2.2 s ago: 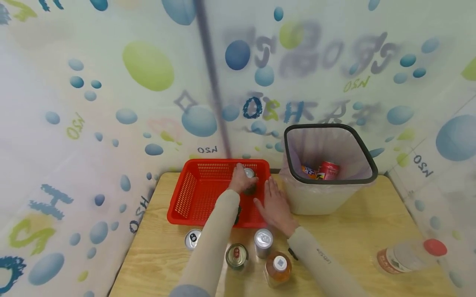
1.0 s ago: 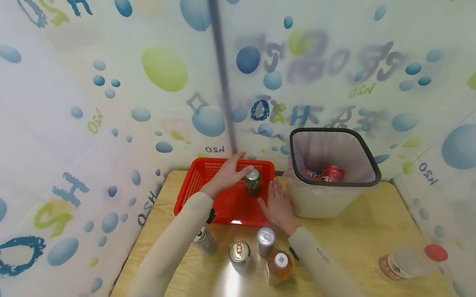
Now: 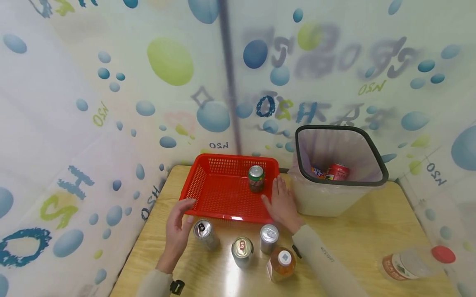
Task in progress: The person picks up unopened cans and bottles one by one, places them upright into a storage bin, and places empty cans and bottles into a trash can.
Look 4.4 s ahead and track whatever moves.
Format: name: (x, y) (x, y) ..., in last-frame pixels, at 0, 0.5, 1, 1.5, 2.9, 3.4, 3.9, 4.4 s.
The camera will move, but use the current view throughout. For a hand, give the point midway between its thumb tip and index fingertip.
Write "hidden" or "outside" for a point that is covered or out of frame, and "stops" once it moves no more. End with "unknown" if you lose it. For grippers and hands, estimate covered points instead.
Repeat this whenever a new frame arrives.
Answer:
tall silver-pink can with black tab: (206, 234) (206, 234) (206, 233) (205, 233) (207, 210) (225, 187) (232, 177) (234, 174)
left hand: (190, 207) (197, 227) (203, 230) (206, 227) (206, 203) (225, 180) (234, 169) (236, 168)

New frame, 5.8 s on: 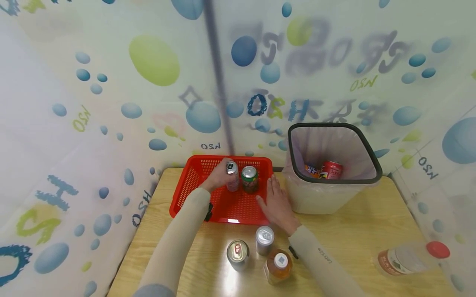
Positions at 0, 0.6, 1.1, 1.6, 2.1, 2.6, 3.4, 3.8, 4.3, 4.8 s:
gold-topped can with red tab: (238, 255) (238, 255) (238, 255) (238, 255) (238, 255) (238, 255) (240, 256) (240, 255) (234, 243) (218, 206)
left hand: (231, 170) (225, 162) (228, 164) (233, 193) (241, 231) (244, 249) (246, 257) (244, 258) (239, 243) (222, 204)

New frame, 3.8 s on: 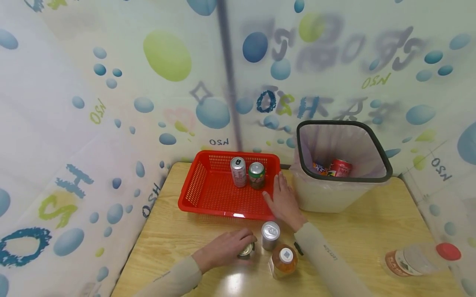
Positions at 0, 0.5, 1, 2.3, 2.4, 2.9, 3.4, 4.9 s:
gold-topped can with red tab: (246, 249) (240, 237) (226, 200) (220, 172) stops
left hand: (250, 252) (246, 237) (230, 198) (221, 170) (221, 170) (224, 172) (224, 172) (213, 161)

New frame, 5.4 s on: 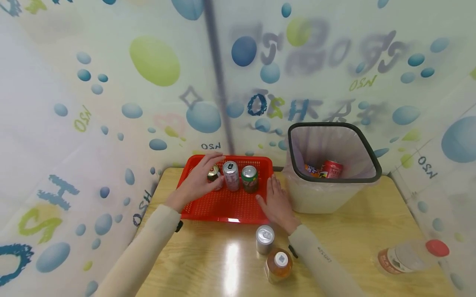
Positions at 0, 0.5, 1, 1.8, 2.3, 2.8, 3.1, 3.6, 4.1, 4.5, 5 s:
amber tea bottle with white cap: (279, 265) (279, 265) (279, 265) (279, 265) (279, 274) (279, 276) (280, 276) (269, 261) (251, 229) (231, 203) (231, 191)
left hand: (220, 168) (247, 201) (270, 242) (284, 271) (284, 282) (286, 279) (287, 278) (280, 263) (257, 224) (231, 193) (231, 181)

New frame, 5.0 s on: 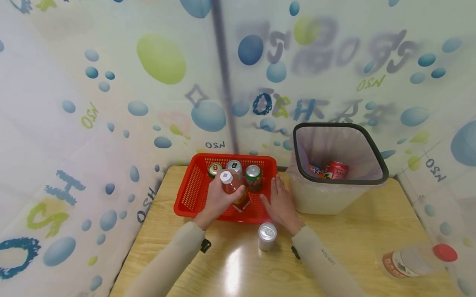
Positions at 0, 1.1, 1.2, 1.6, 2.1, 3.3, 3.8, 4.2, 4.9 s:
amber tea bottle with white cap: (235, 191) (245, 191) (247, 191) (248, 191) (248, 191) (249, 194) stops
slim silver can with silver tab: (267, 237) (267, 237) (267, 237) (267, 237) (267, 237) (267, 237) (267, 237) (267, 237) (264, 246)
left hand: (235, 180) (247, 183) (248, 183) (250, 182) (250, 182) (244, 195) (261, 223) (269, 236) (268, 249)

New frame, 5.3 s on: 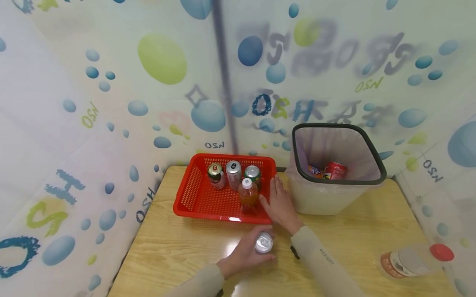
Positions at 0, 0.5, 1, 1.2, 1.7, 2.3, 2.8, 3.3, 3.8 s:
slim silver can with silver tab: (263, 245) (264, 246) (262, 245) (260, 242) (244, 227) (221, 196) (220, 188) (224, 189) (227, 194)
left hand: (270, 245) (269, 246) (268, 245) (266, 242) (251, 224) (221, 187) (220, 180) (224, 185) (227, 189)

